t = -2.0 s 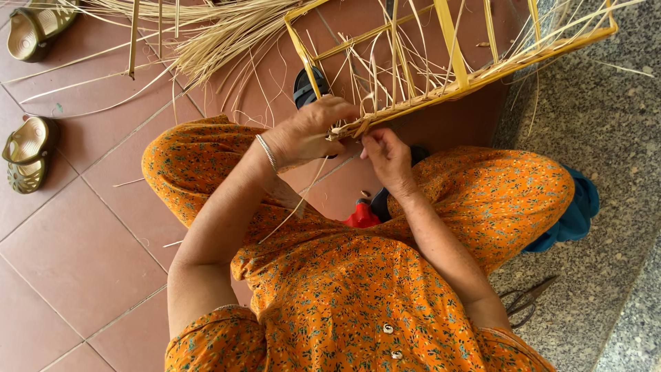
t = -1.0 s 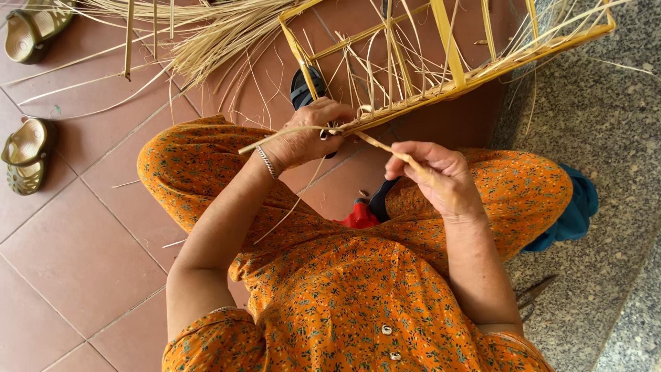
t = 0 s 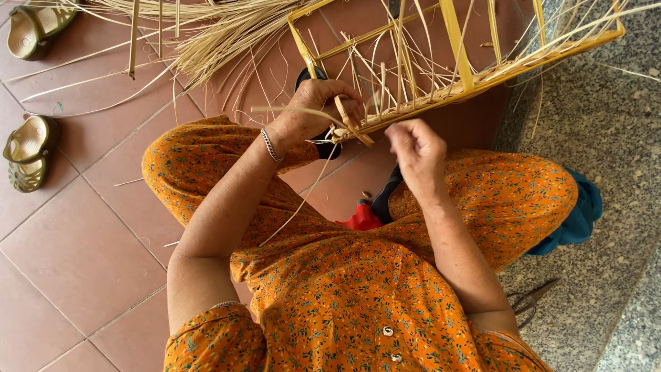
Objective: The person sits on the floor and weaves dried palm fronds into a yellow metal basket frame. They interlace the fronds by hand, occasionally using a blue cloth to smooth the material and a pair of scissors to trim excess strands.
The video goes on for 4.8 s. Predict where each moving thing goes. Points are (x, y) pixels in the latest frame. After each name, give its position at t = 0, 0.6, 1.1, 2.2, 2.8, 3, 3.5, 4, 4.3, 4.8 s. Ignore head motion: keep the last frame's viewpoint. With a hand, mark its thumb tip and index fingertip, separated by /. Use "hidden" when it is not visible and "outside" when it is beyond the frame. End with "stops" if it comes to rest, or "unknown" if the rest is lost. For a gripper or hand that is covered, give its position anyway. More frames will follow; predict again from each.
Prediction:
yellow metal basket frame: (450, 54) (447, 53) (447, 54) (448, 53) (443, 49) (445, 44) (439, 48) stops
dried palm frond strip: (349, 120) (354, 127) (368, 137) (366, 132) (367, 129) (378, 136) (367, 128) (367, 130) (378, 145) (381, 149)
left hand: (358, 103)/(360, 103) (362, 119)/(361, 110) (365, 124)/(366, 118) (357, 119)/(364, 112) (358, 153)/(362, 112) (361, 124)/(359, 109) (364, 115)/(356, 114) (353, 103)/(351, 115) (348, 106)/(355, 98) (336, 79)/(361, 90)
right hand: (391, 126)/(388, 129) (370, 131)/(377, 133) (368, 133)/(377, 132) (372, 144)/(379, 142) (379, 148)/(384, 142) (390, 157)/(390, 154) (368, 135)/(376, 134) (369, 136)/(379, 141) (388, 157)/(384, 144) (393, 147)/(390, 157)

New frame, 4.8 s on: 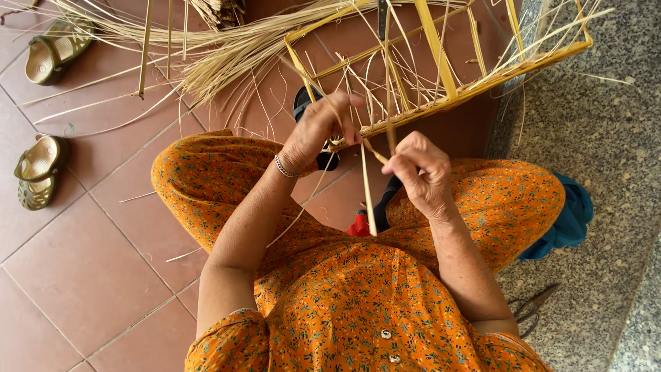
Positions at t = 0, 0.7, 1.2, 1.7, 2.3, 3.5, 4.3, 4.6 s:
yellow metal basket frame: (435, 64) (437, 61) (442, 67) (441, 68) (439, 67) (441, 64) (439, 48) (430, 47)
dried palm frond strip: (382, 158) (377, 137) (370, 120) (374, 150) (381, 159) (388, 156) (396, 138) (375, 137)
left hand: (340, 92)/(363, 103) (356, 133)/(354, 124) (364, 120)/(367, 115) (369, 131)/(371, 124) (366, 133)/(370, 119) (369, 129)/(366, 117) (374, 129)/(366, 127) (365, 123)/(369, 117)
right hand: (393, 156)/(391, 166) (385, 148)/(389, 165) (397, 127)/(387, 132) (372, 137)/(379, 138) (371, 137)/(379, 138) (369, 135)/(379, 133) (378, 139)/(381, 136) (368, 160)/(368, 154)

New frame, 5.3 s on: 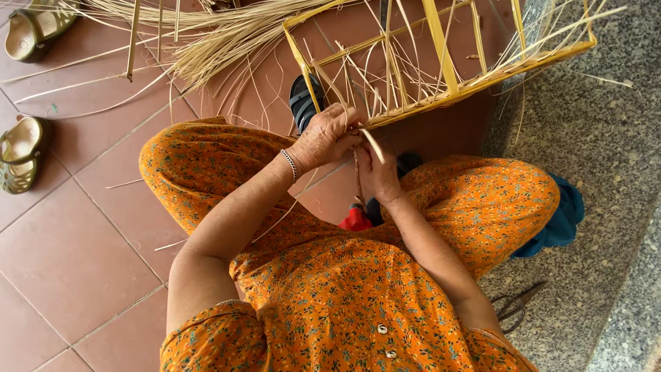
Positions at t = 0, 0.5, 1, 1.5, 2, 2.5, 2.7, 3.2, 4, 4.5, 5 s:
yellow metal basket frame: (436, 60) (437, 63) (437, 64) (436, 63) (437, 69) (441, 75) (443, 72) (438, 69) (443, 74) (441, 80) (440, 80)
dried palm frond strip: (359, 170) (388, 150) (384, 161) (374, 155) (369, 137) (369, 155) (372, 159) (373, 158) (363, 122) (363, 132) (375, 160)
left hand: (361, 141)/(363, 122) (364, 135)/(359, 128) (341, 106)/(365, 106) (361, 127)/(362, 108) (359, 116)/(363, 109) (360, 118)/(366, 111) (362, 118)/(366, 122) (363, 149)/(357, 134) (364, 117)/(370, 109) (379, 135)/(375, 125) (380, 134)/(377, 126)
right hand: (359, 150)/(361, 143) (405, 161)/(399, 153) (400, 166)/(398, 172) (386, 169)/(392, 177) (392, 125)/(384, 138) (376, 164)/(382, 156) (377, 170)/(379, 162) (374, 178)/(376, 173) (391, 140)/(396, 138) (380, 139)/(390, 141) (382, 140)/(391, 138)

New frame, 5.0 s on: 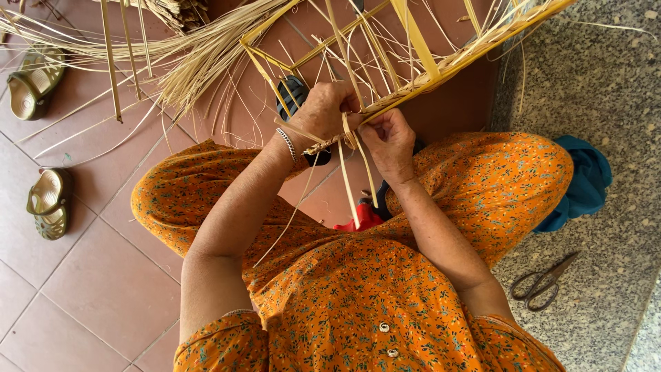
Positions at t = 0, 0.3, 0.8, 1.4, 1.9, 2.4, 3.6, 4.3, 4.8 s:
yellow metal basket frame: (407, 45) (407, 44) (410, 44) (412, 42) (407, 42) (399, 34) (405, 38) stops
dried palm frond strip: (357, 147) (341, 128) (380, 126) (358, 125) (365, 123) (364, 142) (345, 106) (352, 126) (345, 116)
left hand: (357, 118)/(353, 111) (354, 122)/(356, 119) (347, 127)/(359, 119) (354, 138)/(358, 112) (350, 111)/(348, 115) (342, 110)/(344, 105) (342, 108)/(339, 106) (352, 123)/(349, 110) (347, 121)/(352, 114)
right hand: (360, 124)/(369, 120) (358, 132)/(364, 129) (399, 127)/(406, 125) (366, 127)/(372, 131) (376, 123)/(385, 125) (373, 157)/(374, 150) (368, 118)/(369, 120) (355, 123)/(365, 123) (356, 128)/(359, 126)

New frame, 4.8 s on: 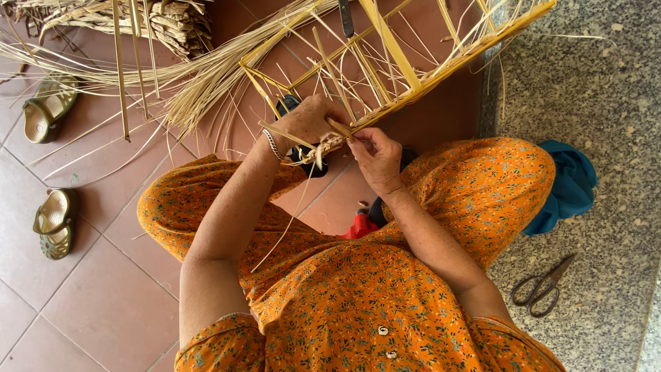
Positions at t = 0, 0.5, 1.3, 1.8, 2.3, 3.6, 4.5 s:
dried palm frond strip: (341, 129) (356, 144) (359, 140) (361, 134) (343, 141) (368, 158) (378, 140)
left hand: (343, 134)/(347, 127) (335, 135)/(348, 127) (344, 137)/(344, 129) (330, 122)/(341, 110) (346, 126)/(347, 119) (357, 131)/(357, 129) (361, 130)/(361, 122)
right hand: (352, 140)/(355, 138) (362, 160)/(364, 150) (368, 145)/(374, 140) (375, 135)/(376, 139) (363, 122)/(364, 133) (367, 142)/(375, 138) (383, 142)/(389, 130)

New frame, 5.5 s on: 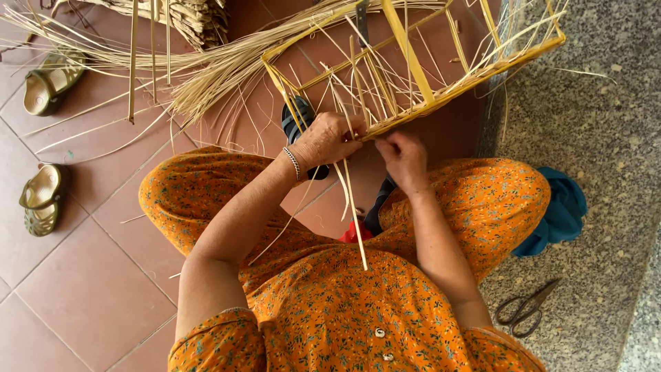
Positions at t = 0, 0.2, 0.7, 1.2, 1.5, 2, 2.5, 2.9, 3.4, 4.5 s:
dried palm frond strip: (376, 139) (380, 143) (362, 136) (361, 128) (362, 124) (364, 133) (374, 132) (371, 127) (371, 137) (383, 137)
left hand: (360, 142)/(360, 132) (360, 143)/(360, 133) (341, 132)/(353, 126) (355, 121)/(359, 115) (358, 120)/(360, 112) (367, 135)/(369, 126) (372, 139)/(380, 124) (369, 133)/(376, 125) (368, 139)/(375, 133) (372, 129)/(369, 130)
right hand: (377, 142)/(381, 142) (389, 146)/(391, 145) (372, 140)/(374, 149) (380, 121)/(378, 132) (378, 138)/(385, 136) (372, 140)/(379, 139) (372, 140)/(380, 138) (373, 142)/(381, 138) (380, 146)/(381, 142) (386, 141)/(394, 139)

